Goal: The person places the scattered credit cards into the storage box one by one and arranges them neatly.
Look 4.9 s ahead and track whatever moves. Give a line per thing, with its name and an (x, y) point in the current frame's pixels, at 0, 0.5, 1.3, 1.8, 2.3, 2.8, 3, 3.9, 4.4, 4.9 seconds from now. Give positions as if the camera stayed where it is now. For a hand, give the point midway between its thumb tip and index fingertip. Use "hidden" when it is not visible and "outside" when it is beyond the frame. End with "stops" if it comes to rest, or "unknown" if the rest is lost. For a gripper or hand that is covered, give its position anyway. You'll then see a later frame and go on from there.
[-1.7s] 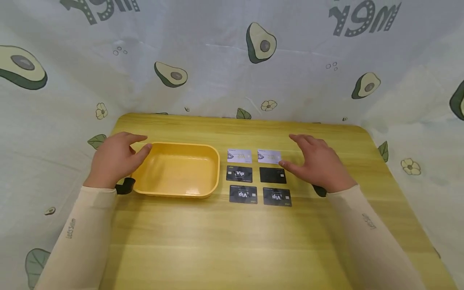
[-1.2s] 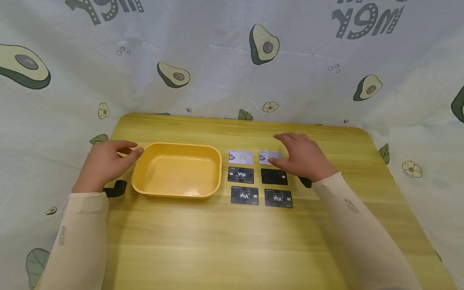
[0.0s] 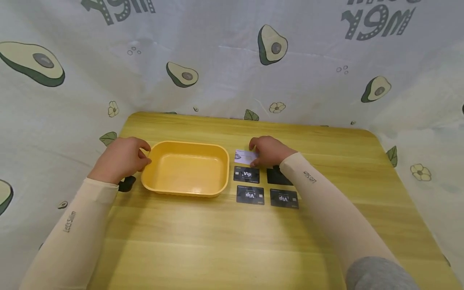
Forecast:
light silver card: (246, 157) (247, 157) (247, 158) (247, 157) (247, 157) (249, 143) (238, 144) (181, 164) (171, 168) (170, 167)
left hand: (157, 157) (157, 156) (160, 154) (167, 146) (168, 145) (165, 145) stops
right hand: (259, 158) (261, 160) (257, 159) (258, 158) (255, 159) (259, 147) (248, 147) (192, 163) (182, 167) (181, 171)

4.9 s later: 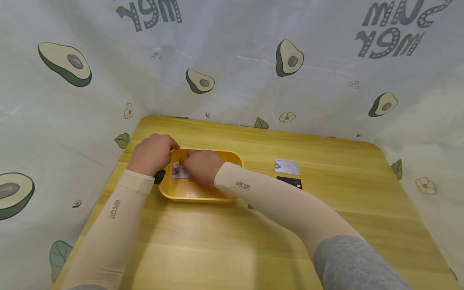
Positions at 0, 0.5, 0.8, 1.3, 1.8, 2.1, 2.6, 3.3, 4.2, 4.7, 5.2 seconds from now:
light silver card: (181, 171) (182, 172) (182, 172) (183, 172) (192, 172) stops
left hand: (180, 150) (181, 151) (179, 153) (175, 158) (176, 159) (177, 160) (181, 161) stops
right hand: (194, 175) (196, 175) (196, 176) (197, 178) (226, 159) (280, 159) (311, 172) (311, 171) (302, 168) stops

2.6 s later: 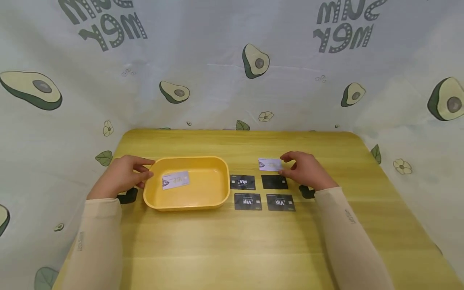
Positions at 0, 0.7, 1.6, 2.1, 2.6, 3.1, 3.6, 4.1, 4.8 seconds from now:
right hand: (289, 167) (290, 166) (282, 164) stops

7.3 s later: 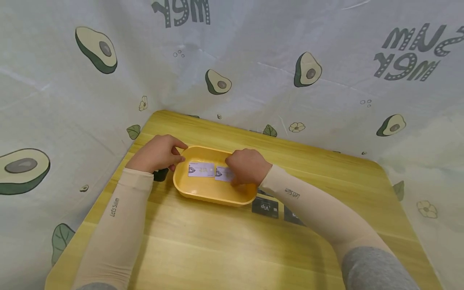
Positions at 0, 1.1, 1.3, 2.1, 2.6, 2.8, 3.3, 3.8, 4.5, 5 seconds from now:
right hand: (241, 179) (289, 189) (289, 192) (285, 193) stops

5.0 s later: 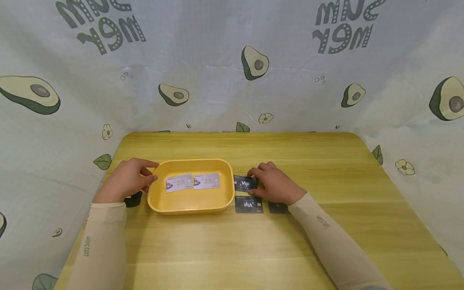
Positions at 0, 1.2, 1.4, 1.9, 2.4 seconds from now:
black VIP card: (245, 184) (246, 180) (247, 179) (255, 171) (222, 167)
right hand: (257, 186) (261, 185) (263, 184) (270, 175) (238, 171)

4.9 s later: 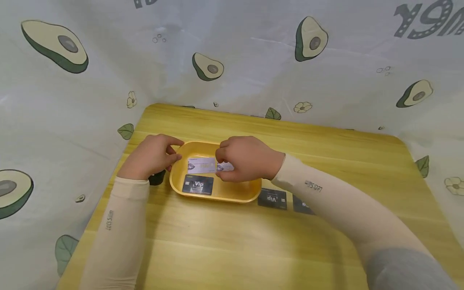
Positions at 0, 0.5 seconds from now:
right hand: (229, 171) (288, 180)

